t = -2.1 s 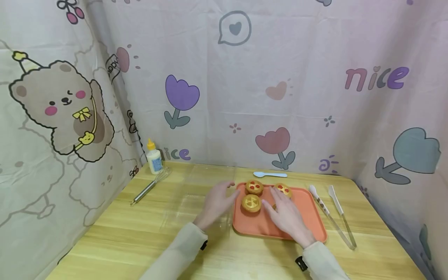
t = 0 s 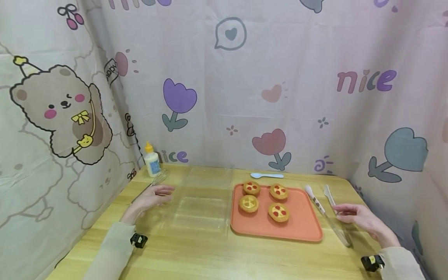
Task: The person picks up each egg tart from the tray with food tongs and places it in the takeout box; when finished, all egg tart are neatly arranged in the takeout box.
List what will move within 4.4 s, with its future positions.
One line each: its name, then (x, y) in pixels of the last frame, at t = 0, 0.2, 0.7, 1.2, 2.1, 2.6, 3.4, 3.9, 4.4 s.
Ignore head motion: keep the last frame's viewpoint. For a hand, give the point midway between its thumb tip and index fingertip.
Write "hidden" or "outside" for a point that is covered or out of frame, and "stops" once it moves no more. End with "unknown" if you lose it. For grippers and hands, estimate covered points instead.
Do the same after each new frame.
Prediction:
white-tipped metal food tongs: (330, 214) (330, 214) (329, 213) (328, 209) (319, 199) (314, 201) (308, 211) (307, 215) (307, 218)
right hand: (334, 215) (335, 218) (332, 223) (329, 220) (321, 206) (320, 208) (316, 218) (315, 222) (315, 224)

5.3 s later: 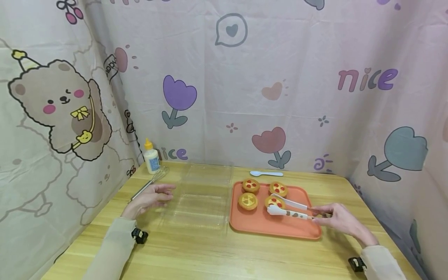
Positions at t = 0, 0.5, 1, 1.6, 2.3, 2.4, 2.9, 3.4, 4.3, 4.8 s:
white-tipped metal food tongs: (301, 212) (290, 205) (280, 200) (258, 197) (238, 198) (236, 198) (228, 196) (219, 197) (212, 198) (209, 196)
egg tart with red topping: (274, 205) (264, 197) (255, 191) (234, 189) (215, 192) (214, 192) (205, 192) (198, 193) (192, 197) (190, 195)
right hand: (310, 218) (298, 212) (286, 208) (263, 204) (242, 203) (241, 203) (231, 201) (222, 201) (215, 203) (212, 199)

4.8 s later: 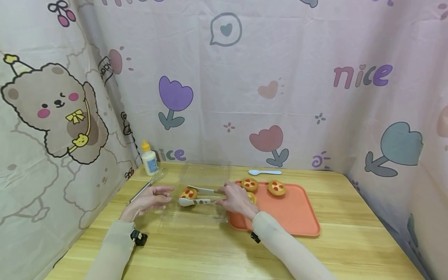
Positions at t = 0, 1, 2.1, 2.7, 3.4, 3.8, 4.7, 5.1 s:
white-tipped metal food tongs: (208, 196) (213, 197) (209, 195) (217, 192) (229, 190) (241, 189) (268, 192) (269, 197)
right hand: (210, 199) (216, 200) (213, 200) (220, 196) (234, 196) (246, 194) (274, 197) (276, 201)

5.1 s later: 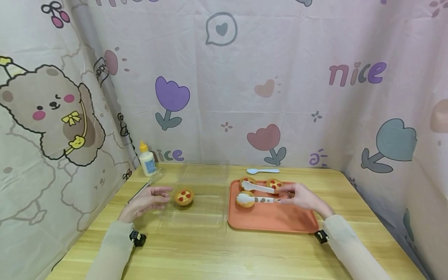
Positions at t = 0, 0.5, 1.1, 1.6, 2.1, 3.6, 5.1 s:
white-tipped metal food tongs: (267, 195) (270, 199) (270, 198) (266, 195) (255, 192) (224, 203) (224, 200)
egg tart with yellow topping: (245, 200) (245, 199) (245, 200) (240, 194) (229, 189) (199, 206) (193, 210)
right hand: (274, 199) (276, 201) (276, 201) (272, 198) (262, 197) (228, 205) (228, 203)

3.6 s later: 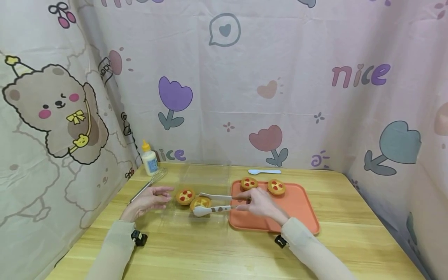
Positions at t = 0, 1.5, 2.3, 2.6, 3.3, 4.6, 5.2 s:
white-tipped metal food tongs: (225, 203) (225, 200) (223, 202) (230, 198) (248, 194) (287, 190) (297, 193)
egg tart with yellow topping: (201, 205) (195, 210) (188, 212) stops
right hand: (229, 205) (229, 203) (227, 203) (234, 201) (253, 197) (292, 196) (303, 198)

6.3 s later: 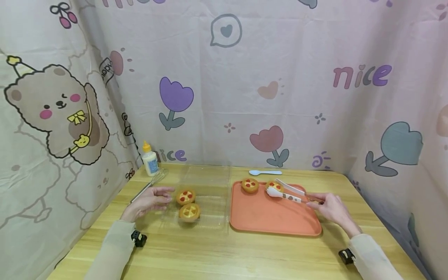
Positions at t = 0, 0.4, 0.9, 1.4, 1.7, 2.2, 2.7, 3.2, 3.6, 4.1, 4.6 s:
white-tipped metal food tongs: (298, 195) (291, 195) (281, 196) (269, 195) (264, 193) (256, 193) (248, 193) (239, 193) (233, 195) (227, 195) (226, 195)
egg tart with red topping: (274, 187) (267, 187) (257, 187) (246, 185) (240, 184) (231, 186) (224, 187) (216, 188) (211, 192) (207, 195) (206, 198)
egg tart with red topping: (250, 185) (250, 185) (244, 186) (238, 185) (239, 185) stops
right hand: (304, 201) (299, 201) (288, 202) (275, 200) (269, 199) (261, 199) (253, 198) (243, 197) (237, 198) (230, 197) (229, 198)

